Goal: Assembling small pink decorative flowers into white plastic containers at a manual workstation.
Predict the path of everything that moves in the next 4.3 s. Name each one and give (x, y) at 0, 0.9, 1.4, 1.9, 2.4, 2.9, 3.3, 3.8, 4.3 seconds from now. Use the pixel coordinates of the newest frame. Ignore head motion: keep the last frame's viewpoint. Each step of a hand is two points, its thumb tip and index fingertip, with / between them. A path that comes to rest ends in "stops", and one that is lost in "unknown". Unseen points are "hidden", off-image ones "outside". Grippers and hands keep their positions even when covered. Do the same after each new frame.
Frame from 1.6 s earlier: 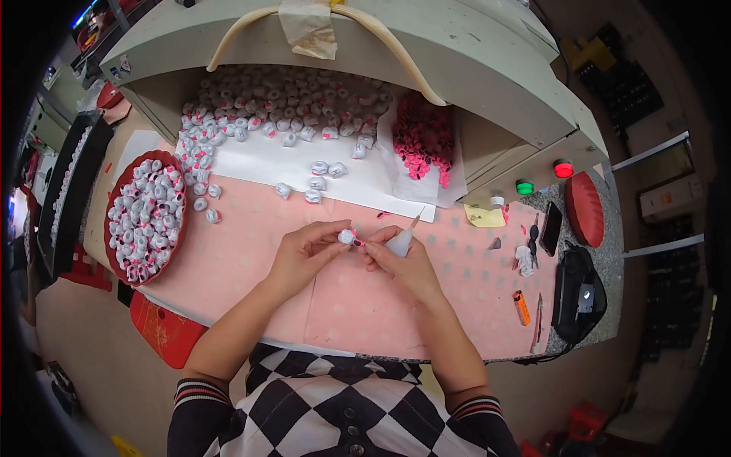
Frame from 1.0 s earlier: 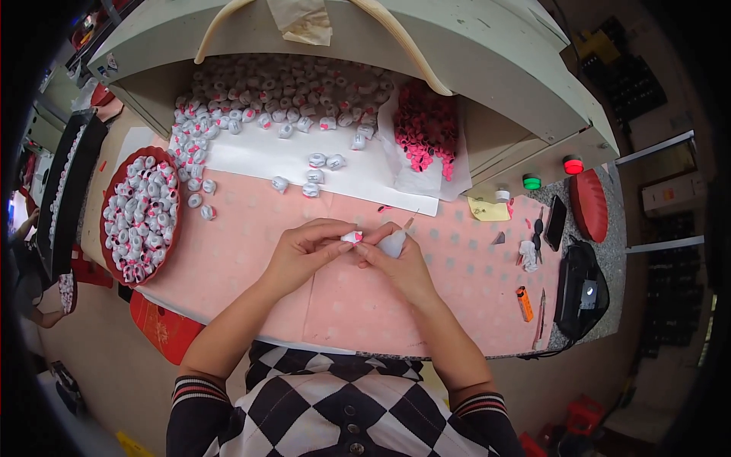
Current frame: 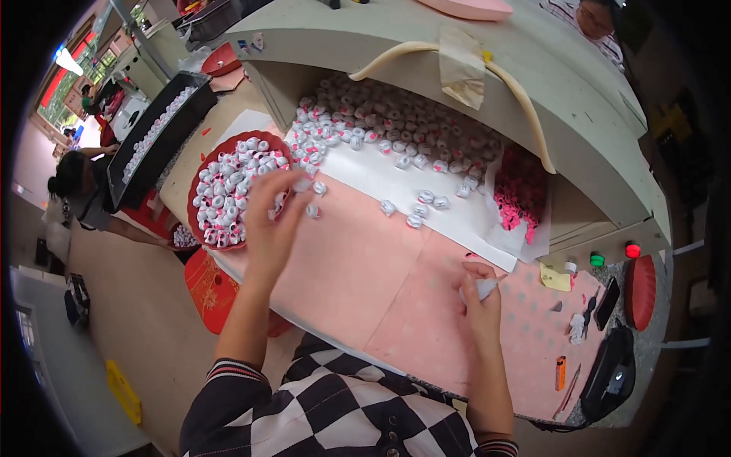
small translucent glue bottle: (485, 287) (479, 282) (464, 287) (460, 288) (466, 287) (464, 286) (468, 283) (480, 267) (490, 276)
small white plastic shell: (387, 208) (411, 248) (417, 257) (417, 257) (419, 256) (418, 258) (420, 255) (415, 250) (415, 244)
small pink decoration: (471, 255) (471, 255) (471, 255) (471, 255) (471, 255) (471, 255) (471, 255) (471, 255) (463, 274)
left hand: (315, 202)/(311, 179) (411, 258)/(422, 238) (412, 267)/(427, 244) (413, 267)/(429, 245) (410, 268)/(424, 246) (409, 269)/(423, 246) (411, 265)/(424, 243) (412, 262)/(418, 240) (410, 257)/(417, 231)
right hand: (462, 277)/(463, 271) (472, 281)/(479, 277) (456, 287)/(467, 281) (452, 288)/(463, 283) (457, 286)/(468, 283) (457, 284)/(467, 281) (459, 282)/(470, 279) (470, 259)/(483, 260) (470, 277)/(479, 270)

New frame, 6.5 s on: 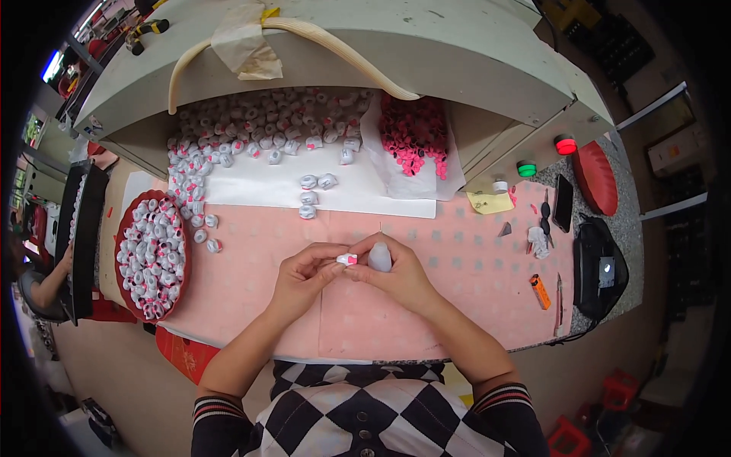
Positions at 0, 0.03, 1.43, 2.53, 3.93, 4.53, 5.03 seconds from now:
small translucent glue bottle: (379, 257) (380, 257) (393, 233) (385, 245) (389, 243) (428, 215) (436, 222)
small white plastic shell: (307, 211) (307, 211) (331, 229) (326, 237) (327, 234) (329, 235) (336, 230)
left hand: (339, 268)/(345, 250) (338, 269)/(344, 251) (331, 237)/(336, 225) (327, 248)/(328, 225) (327, 246)/(326, 224) (330, 247)/(327, 226) (335, 242)/(333, 225)
right hand: (353, 269)/(355, 253) (352, 270)/(354, 254) (400, 229)/(396, 231) (375, 247)/(382, 239) (379, 242)/(387, 239) (403, 216)/(408, 211) (387, 88)/(396, 71)

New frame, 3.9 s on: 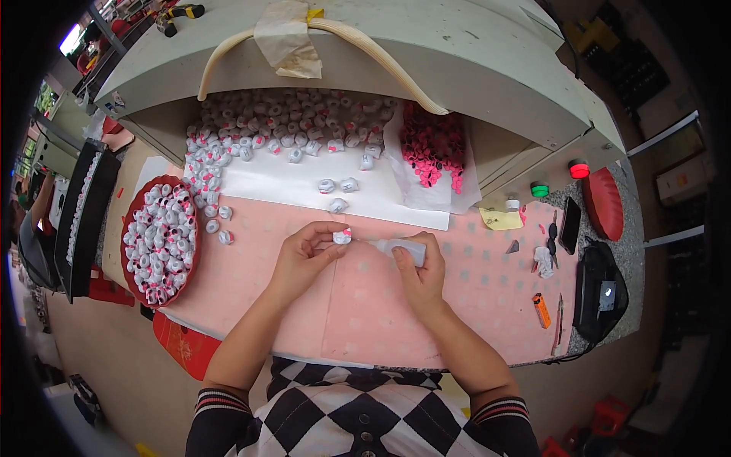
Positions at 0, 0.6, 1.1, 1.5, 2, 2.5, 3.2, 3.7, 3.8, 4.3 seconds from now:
small translucent glue bottle: (403, 250) (444, 226) (450, 234) (455, 240) (461, 247) (418, 262) (414, 253) (407, 253) (406, 254) (401, 260)
small white plastic shell: (342, 236) (343, 237) (349, 233) (346, 229) (341, 228) (342, 227) (367, 250) (367, 255) (366, 256) (369, 263)
left hand: (341, 248)/(342, 227) (344, 249)/(343, 229) (349, 245)/(348, 228) (347, 240)/(348, 220) (342, 239)/(342, 217) (340, 239)/(341, 216) (362, 262)/(369, 237) (361, 265)/(373, 242) (362, 266)/(372, 242) (358, 270)/(368, 253)
right hand: (394, 249)/(401, 246) (419, 225)/(425, 221) (411, 99)/(422, 83) (430, 123)/(434, 115) (437, 250)/(439, 243) (404, 273)/(408, 254) (389, 258)/(389, 251) (380, 261)/(384, 260) (379, 262)/(384, 260) (374, 271)/(379, 255)

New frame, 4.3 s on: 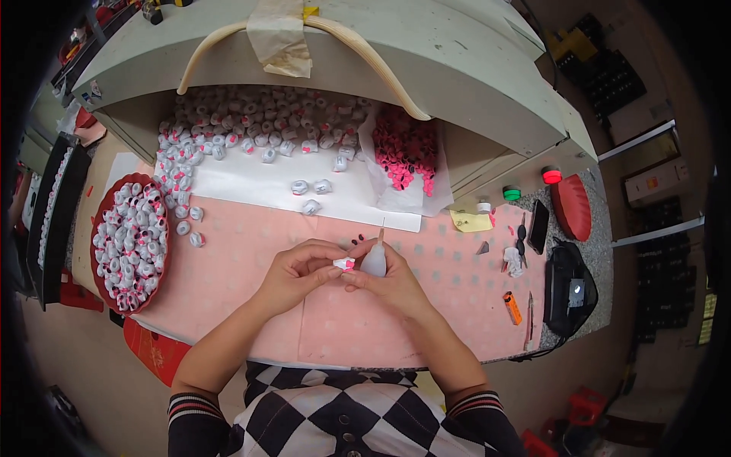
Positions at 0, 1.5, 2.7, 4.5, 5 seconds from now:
small translucent glue bottle: (375, 260) (409, 240) (385, 260) (384, 258) (390, 253)
small white plastic shell: (310, 207) hidden (326, 243) stops
left hand: (333, 271)/(343, 254) (315, 223)/(316, 202) (327, 256)/(335, 228) stops
right hand: (349, 272)/(353, 256) (390, 246)/(395, 232) (373, 263)/(382, 252) (372, 259)/(380, 250) (376, 257)/(384, 248)

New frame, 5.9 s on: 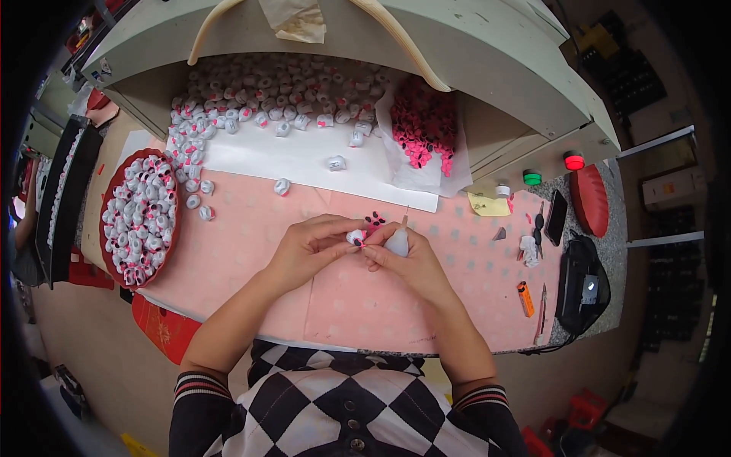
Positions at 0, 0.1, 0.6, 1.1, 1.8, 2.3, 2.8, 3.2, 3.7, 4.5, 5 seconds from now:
small translucent glue bottle: (397, 241) (396, 240) (392, 243) (393, 239) (412, 229) (419, 225) (404, 238) (401, 240) (400, 240) (405, 238) (411, 242)
small white plastic shell: (282, 186) (282, 186) (282, 186) (282, 186) (312, 205) (335, 219) (338, 222) (339, 224) (338, 225) (338, 222) (310, 196)
left hand: (349, 247)/(361, 222) (349, 250)/(362, 225) (349, 248)/(360, 228) (345, 247)/(355, 232) (291, 193)/(293, 176) (333, 227)/(339, 206) (335, 235)/(338, 211) (336, 237)/(338, 215) (336, 237)/(338, 216) (334, 234)/(334, 214) (310, 209)/(305, 189)
right hand: (371, 249)/(373, 245) (369, 249)/(372, 246) (364, 252)/(371, 234) (363, 247)/(366, 238) (396, 236)/(399, 222) (416, 226)/(415, 224) (396, 239)/(404, 232) (389, 241)/(398, 232) (390, 241)/(399, 234) (394, 239)/(402, 233) (387, 242)/(400, 228)

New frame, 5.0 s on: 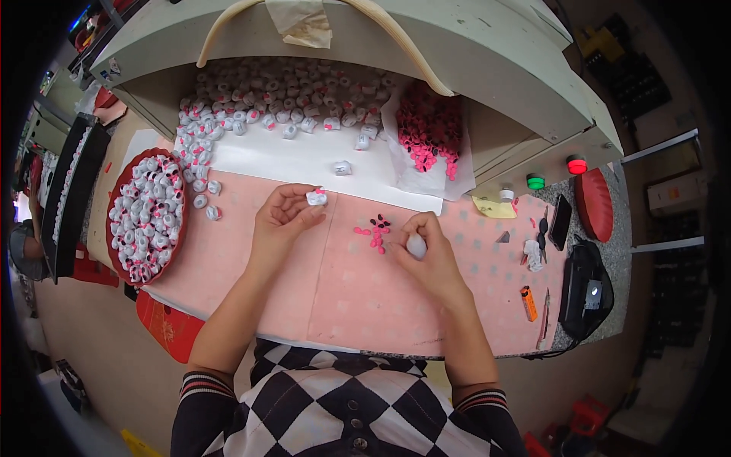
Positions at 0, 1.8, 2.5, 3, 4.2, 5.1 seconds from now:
small translucent glue bottle: (416, 244) (397, 249) (398, 246) (410, 237) (406, 243) (401, 246)
small white plastic shell: (316, 198) (362, 243) (363, 243) hidden hidden hidden
small white plastic shell: (342, 168) (342, 168) (342, 168) (342, 168) (347, 224) (348, 227)
left hand: (317, 211)/(312, 191) (351, 252)/(361, 232) (350, 250)/(358, 235) (224, 187)/(207, 157) (347, 235)/(349, 213) (347, 238)/(354, 216)
right hand: (393, 245)/(405, 231) (368, 255)/(376, 247) (365, 255)/(368, 242) (388, 235)/(395, 226) (395, 245)/(406, 233) (386, 250)/(398, 236)

